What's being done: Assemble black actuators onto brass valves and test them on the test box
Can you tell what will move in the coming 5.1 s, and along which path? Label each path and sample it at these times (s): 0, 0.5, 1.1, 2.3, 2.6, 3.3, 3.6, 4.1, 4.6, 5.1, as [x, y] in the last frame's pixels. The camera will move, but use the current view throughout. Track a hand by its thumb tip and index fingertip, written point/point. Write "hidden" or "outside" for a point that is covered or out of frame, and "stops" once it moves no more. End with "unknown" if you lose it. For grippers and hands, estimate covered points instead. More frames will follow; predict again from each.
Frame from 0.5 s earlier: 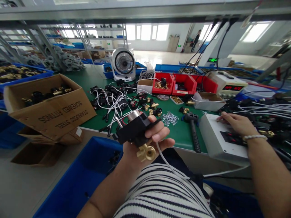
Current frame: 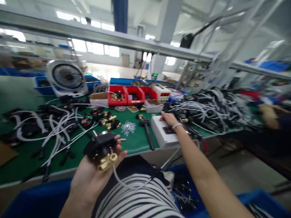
black actuator on brass valve with white cable: [103, 150] [128, 145] [134, 144] [125, 146] [121, 144] [117, 141] [117, 139] [114, 140] [111, 141] [107, 138]
left hand: [103, 143]/[114, 137] [123, 143]/[129, 140] [123, 138]/[132, 133] [139, 161]/[114, 132] [125, 152]/[114, 133] [99, 137]/[111, 128] [100, 135]/[112, 128] [99, 136]/[112, 131] [92, 137]/[105, 130] [93, 137]/[106, 133]
right hand: [160, 112]/[161, 119] [159, 116]/[160, 118] [158, 117]/[160, 118] [158, 118]/[160, 118] [157, 118]/[160, 118] [156, 119]/[159, 118] [158, 118]/[159, 118] [156, 117]/[159, 118] [156, 120]/[159, 119] [152, 164]/[148, 155]

